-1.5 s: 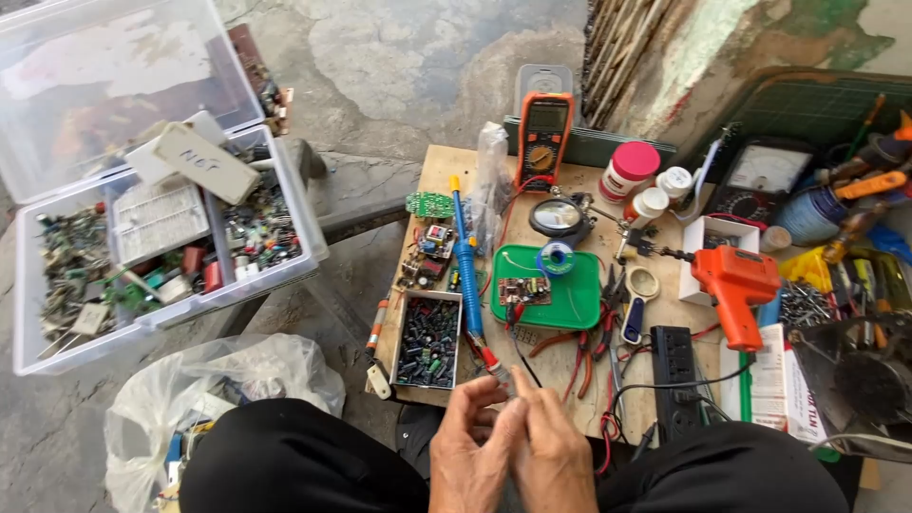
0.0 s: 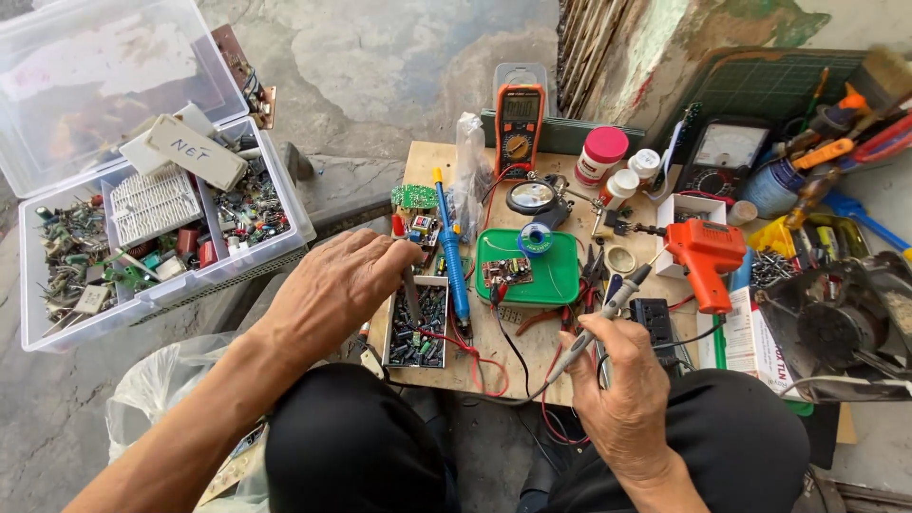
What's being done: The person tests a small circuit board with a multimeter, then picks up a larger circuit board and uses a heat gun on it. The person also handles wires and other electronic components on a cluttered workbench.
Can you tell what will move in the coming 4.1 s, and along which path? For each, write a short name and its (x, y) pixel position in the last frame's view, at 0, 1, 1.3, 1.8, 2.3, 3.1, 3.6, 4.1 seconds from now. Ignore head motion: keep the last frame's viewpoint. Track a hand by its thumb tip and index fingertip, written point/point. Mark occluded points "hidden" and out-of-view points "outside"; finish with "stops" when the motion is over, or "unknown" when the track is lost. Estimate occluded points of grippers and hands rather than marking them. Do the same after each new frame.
red-tipped grey multimeter probe with red lead: (408, 278) (413, 231) (425, 217) (429, 221) (431, 225) (436, 237) (438, 241) (440, 243)
black-tipped grey multimeter probe with black lead: (601, 318) (567, 256) (579, 259) (558, 256) (557, 257) (546, 256) stops
left hand: (396, 264)/(407, 260) (429, 226)/(437, 227) (442, 211)/(448, 216) (446, 218)/(451, 217) (449, 223)/(454, 223) (453, 234)/(458, 235) (454, 238)/(459, 241) (455, 240)/(460, 244)
right hand: (565, 341)/(590, 320) (564, 256)/(567, 250) (581, 253)/(578, 257) (557, 254)/(557, 253) (556, 253)/(558, 251) (544, 252)/(544, 253) stops

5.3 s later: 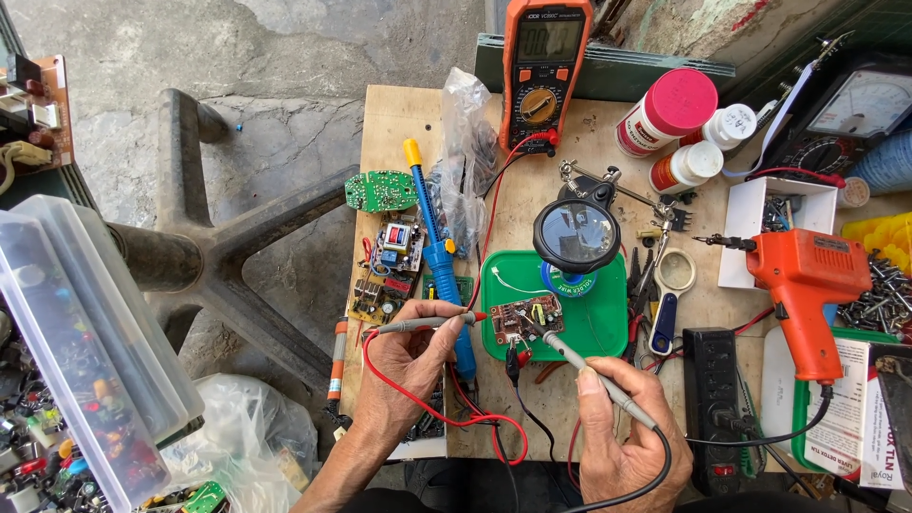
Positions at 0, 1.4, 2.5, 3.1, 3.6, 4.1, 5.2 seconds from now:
right hand: (592, 376)/(593, 365) (589, 373)/(588, 364) (587, 371)/(587, 362) (587, 372)/(586, 363) (580, 372)/(580, 364) stops

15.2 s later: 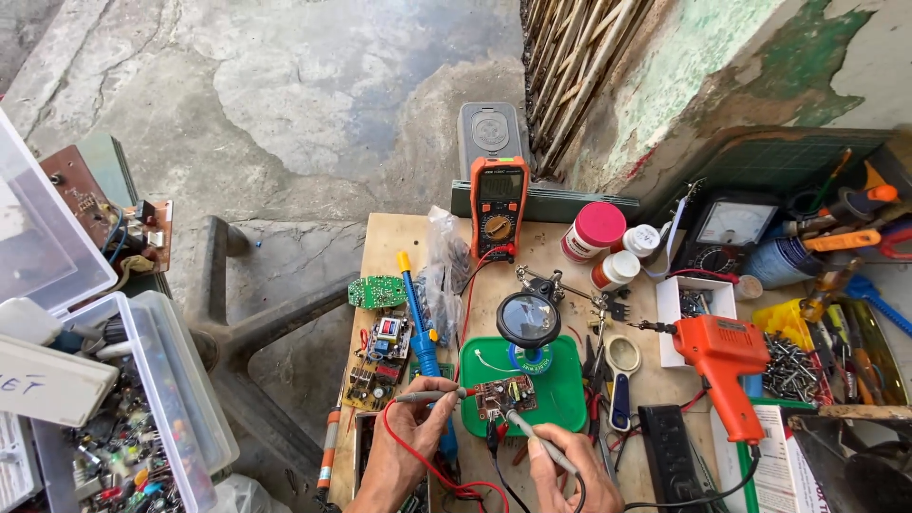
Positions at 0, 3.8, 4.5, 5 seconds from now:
red-tipped grey multimeter probe with red lead: (432, 395) hidden (421, 474) (407, 442)
black-tipped grey multimeter probe with black lead: (540, 440) hidden outside (548, 447)
left hand: (453, 398)/(458, 388) (514, 253)/(520, 235) outside/(444, 485) (427, 437)/(443, 424)

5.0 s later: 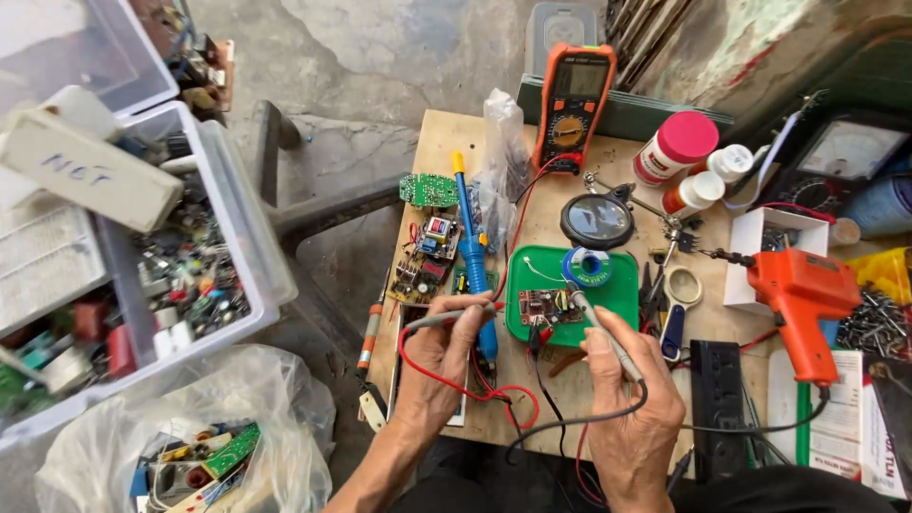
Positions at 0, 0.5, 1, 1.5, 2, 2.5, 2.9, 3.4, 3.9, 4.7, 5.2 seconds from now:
red-tipped grey multimeter probe with red lead: (453, 315) (475, 303) (478, 306) (492, 315) (496, 321) (495, 326) (496, 325) (500, 341) (510, 366) stops
black-tipped grey multimeter probe with black lead: (604, 333) (599, 325) (597, 331) (594, 332) (594, 330) (593, 331) (594, 331) (592, 329) (587, 331) (576, 330) (567, 331)
left hand: (475, 311)/(491, 305) (502, 298)/(505, 290) (506, 301)/(506, 296) (515, 310)/(520, 305) (517, 315)/(526, 309) (515, 318)/(524, 312) (517, 317)/(525, 312) (519, 328)/(530, 317) (515, 343)/(530, 331) (521, 349)/(531, 330) (522, 348)/(531, 330)
right hand: (596, 344)/(597, 316) (593, 328)/(589, 310) (591, 333)/(588, 316) (587, 334)/(583, 315) (587, 332)/(582, 315) (587, 333)/(583, 316) (587, 334)/(581, 315) (584, 334)/(580, 317) (579, 335)/(577, 319) (567, 338)/(566, 316) (556, 338)/(556, 313)

